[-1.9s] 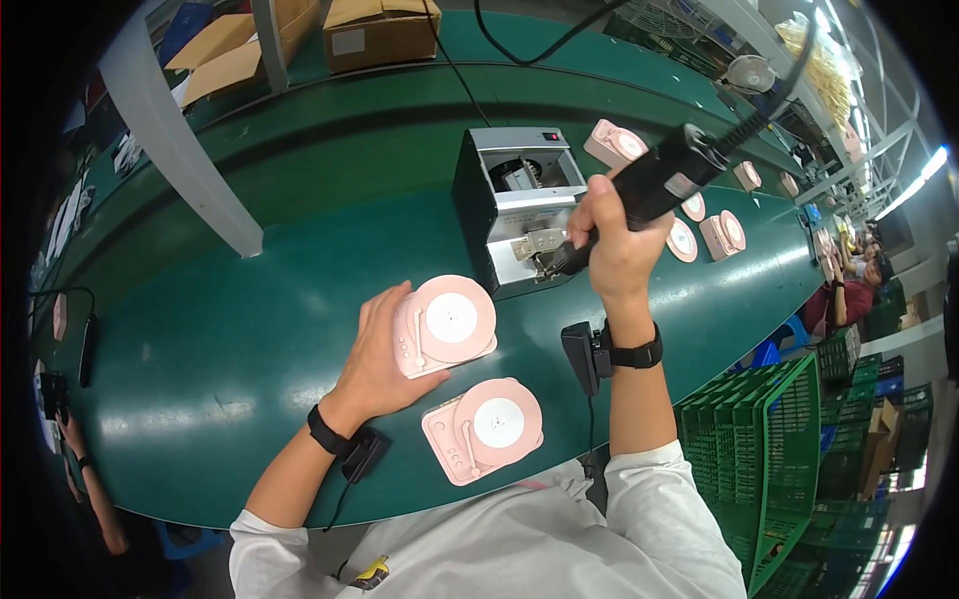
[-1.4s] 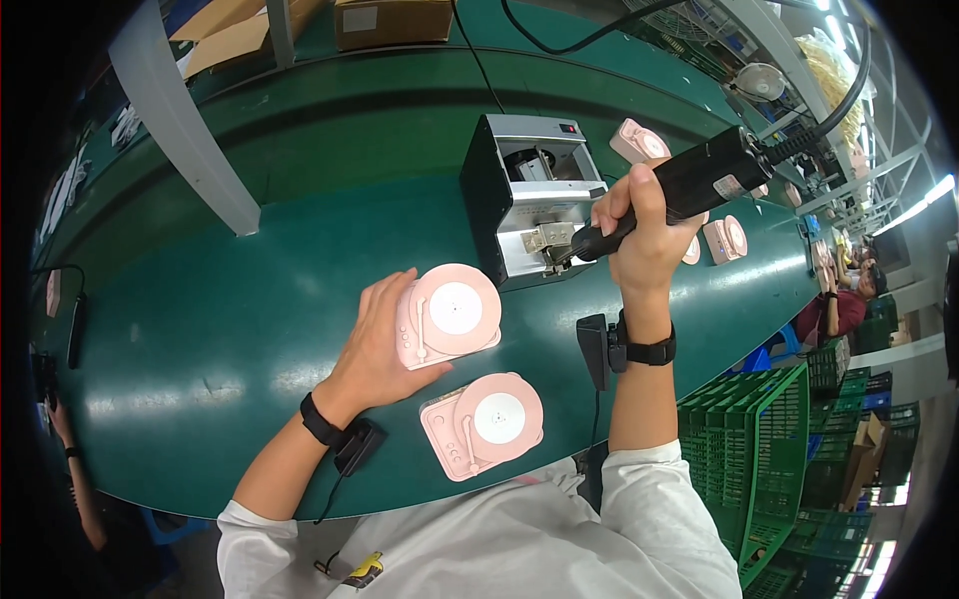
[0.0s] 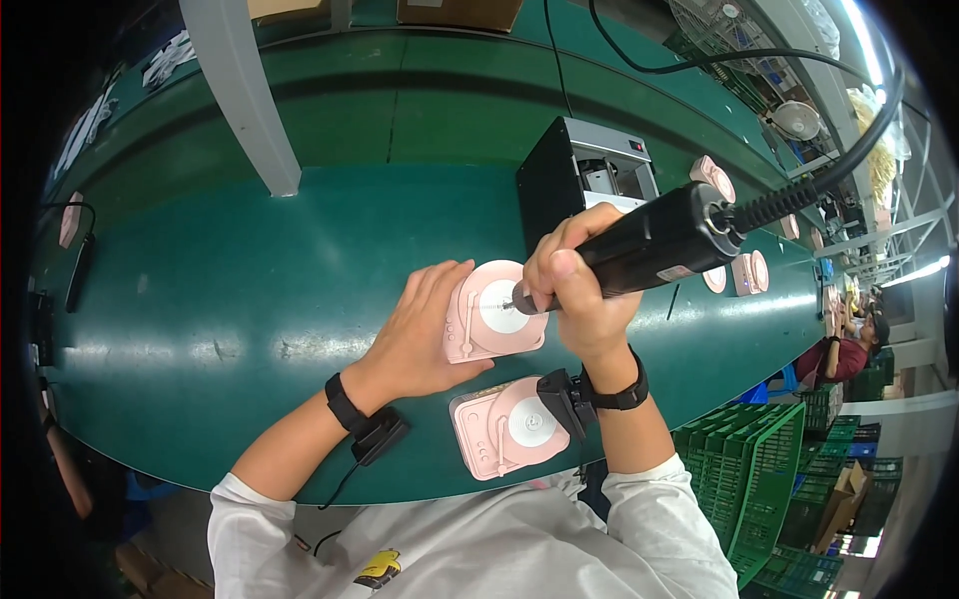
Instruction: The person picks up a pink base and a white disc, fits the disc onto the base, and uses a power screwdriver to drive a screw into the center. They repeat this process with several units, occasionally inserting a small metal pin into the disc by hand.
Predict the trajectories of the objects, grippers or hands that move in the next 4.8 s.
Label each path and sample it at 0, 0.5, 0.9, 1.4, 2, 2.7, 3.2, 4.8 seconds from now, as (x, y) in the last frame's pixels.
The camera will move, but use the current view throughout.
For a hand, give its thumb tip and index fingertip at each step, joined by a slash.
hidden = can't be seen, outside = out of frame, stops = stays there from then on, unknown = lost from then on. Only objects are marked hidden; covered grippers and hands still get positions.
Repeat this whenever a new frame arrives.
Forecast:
black power screwdriver: (637, 250) (748, 245) (745, 291) (683, 361) (701, 396) (675, 373) (668, 370) hidden
pink base with white disc: (491, 313) (474, 134) stops
pink base with white disc: (509, 428) (509, 428) (517, 383) (518, 365) (516, 364) (513, 365) (514, 364) (352, 205)
left hand: (481, 366)/(470, 263) (469, 341)/(454, 266) (521, 432)/(515, 347) (514, 410)/(514, 330) (510, 393)/(509, 368) (519, 409)/(518, 343) (516, 412)/(521, 342) (428, 257)/(394, 218)
right hand: (546, 247)/(566, 245) (712, 221)/(710, 226) (709, 263)/(701, 269) (605, 371)/(617, 346) (678, 431)/(654, 376) (607, 385)/(616, 349) (590, 376)/(607, 347) unknown

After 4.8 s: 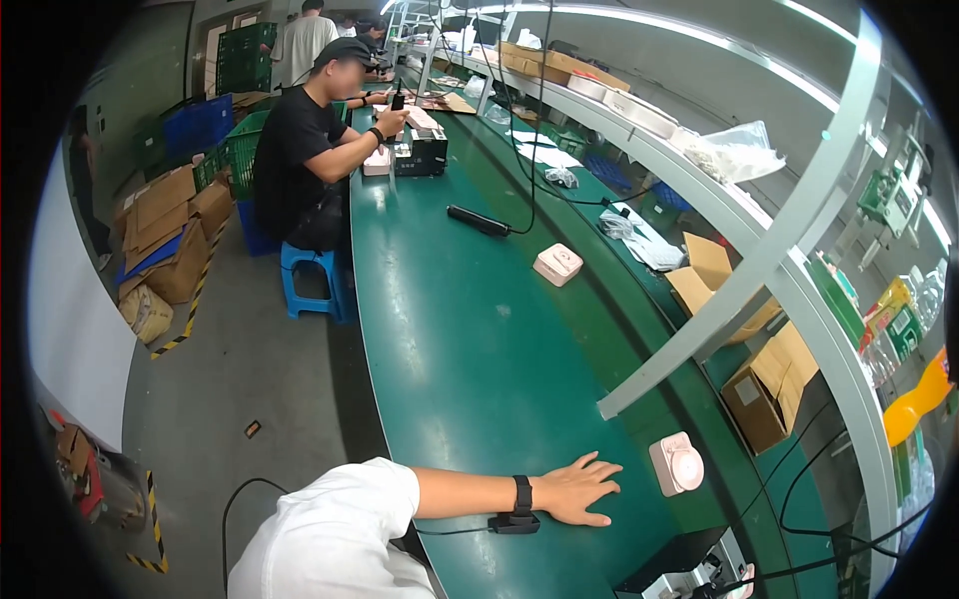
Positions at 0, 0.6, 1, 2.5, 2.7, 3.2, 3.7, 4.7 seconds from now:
pink base: (557, 265) (557, 265) (557, 265) (557, 265) (557, 265) (622, 339) (621, 336) (556, 477)
pink-rimmed white disc: outside outside outside outside outside hidden hidden (592, 521)
left hand: (604, 520)/(615, 487) (603, 527)/(618, 496) (589, 546)/(599, 518) (561, 410)/(566, 359) (588, 378)/(570, 329) (627, 373)/(615, 323) (629, 381)/(624, 343) (530, 520)/(576, 495)

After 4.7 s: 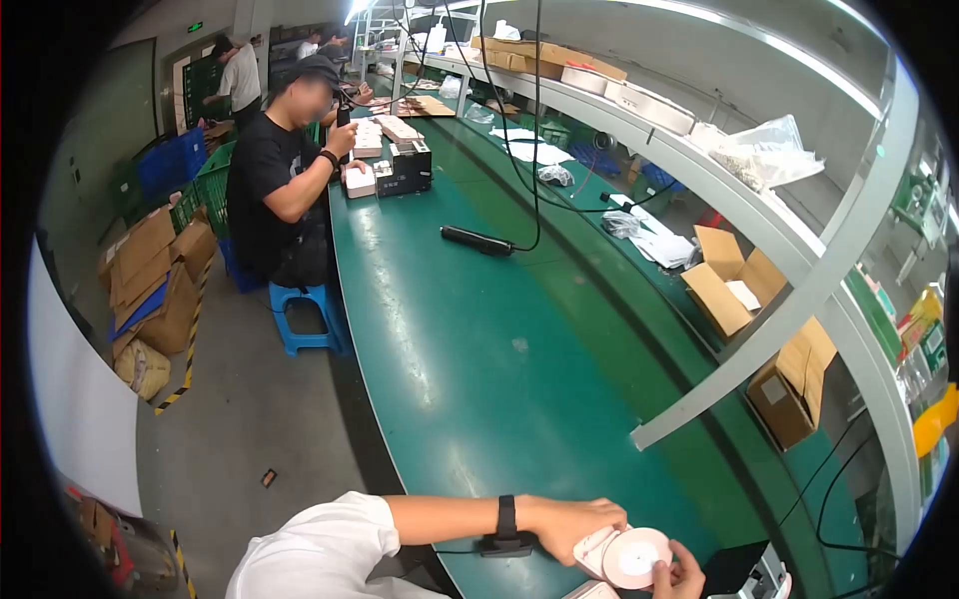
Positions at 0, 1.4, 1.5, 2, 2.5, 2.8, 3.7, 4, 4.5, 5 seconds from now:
black power screwdriver: hidden outside outside outside outside outside (745, 557) (741, 556) (749, 564) outside
pink base: (611, 554) (639, 568) (640, 569) (640, 578) (647, 565) (645, 571) (649, 563) (647, 565) (651, 569) (725, 504)
pink-rimmed white disc: (637, 557) (640, 565) (641, 566) (646, 576) (652, 564) (643, 575) (646, 575) (645, 577) (645, 577) (699, 465)
left hand: (573, 561)/(618, 531) (616, 590)/(657, 557) (622, 594)/(660, 559) outside/(660, 568) (632, 595)/(663, 554) outside/(666, 561) (627, 598)/(667, 555) outside/(667, 556) outside/(669, 560) outside/(637, 576)
right hand: (659, 563)/(675, 541) outside outside outside outside outside (739, 560)/(743, 556) (734, 563)/(739, 557) (740, 559)/(742, 556) outside

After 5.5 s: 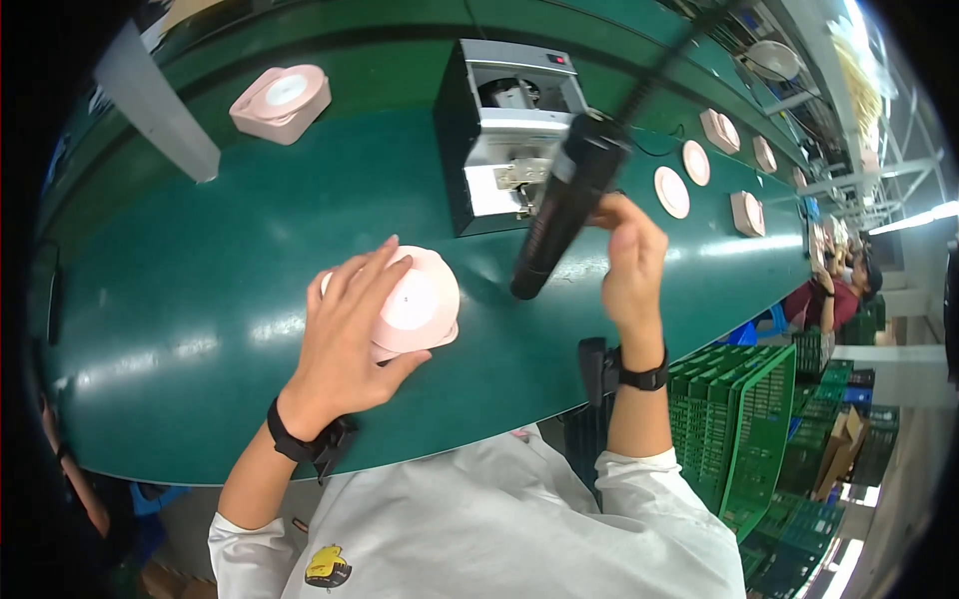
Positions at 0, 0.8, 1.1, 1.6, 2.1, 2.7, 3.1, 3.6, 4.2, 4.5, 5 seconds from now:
black power screwdriver: (566, 205) (545, 182) stops
pink base with white disc: (397, 302) (306, 66) stops
pink base with white disc: hidden (412, 301) (412, 301) (425, 302) (427, 305) (419, 303) (418, 299) (419, 301) (306, 364) (410, 319) (410, 316)
thin metal pin: hidden (657, 277) (475, 309) (458, 292) (453, 299) (454, 298) (457, 296) (516, 294) (485, 311) (467, 321) (555, 307)
left hand: (424, 362)/(407, 271) (345, 179)/(331, 150) (352, 200)/(340, 149) (432, 354)/(423, 262) (437, 354)/(424, 267) (433, 359)/(424, 258) (428, 355)/(421, 257) (415, 353)/(411, 252) (326, 391)/(286, 291) (402, 374)/(392, 264) (424, 374)/(414, 274)
right hand: (598, 209)/(592, 203) (648, 272)/(664, 245) (478, 298)/(472, 297) (451, 282)/(451, 287) (440, 285)/(448, 295) (444, 285)/(443, 293) (460, 288)/(453, 288) (504, 281)/(493, 283) (577, 317)/(552, 310) (485, 315)/(480, 303) (577, 279)/(570, 265)

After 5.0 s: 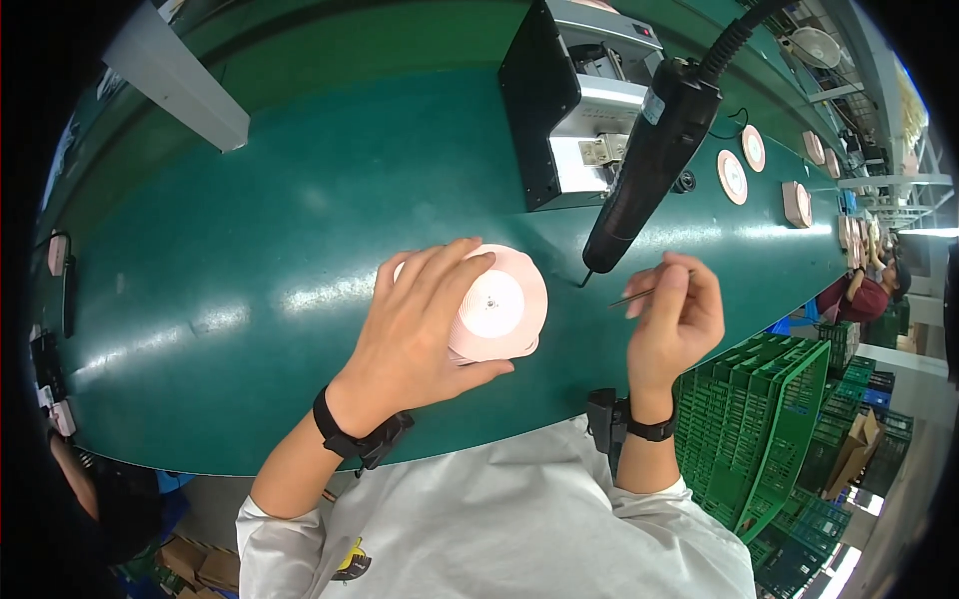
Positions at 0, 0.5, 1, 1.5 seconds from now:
pink base with white disc: (482, 304) (450, 171) outside outside
thin metal pin: (632, 297) (622, 241) (626, 187) (626, 187)
pink base: (797, 204) (797, 204) (797, 204) (789, 223)
left hand: (488, 361)/(485, 256) (407, 217)/(393, 119) (362, 179)/(345, 126) (414, 218)/(377, 159)
right hand: (661, 271)/(651, 254) (641, 235)/(645, 224) (761, 199)/(790, 204) (755, 238)/(783, 227)

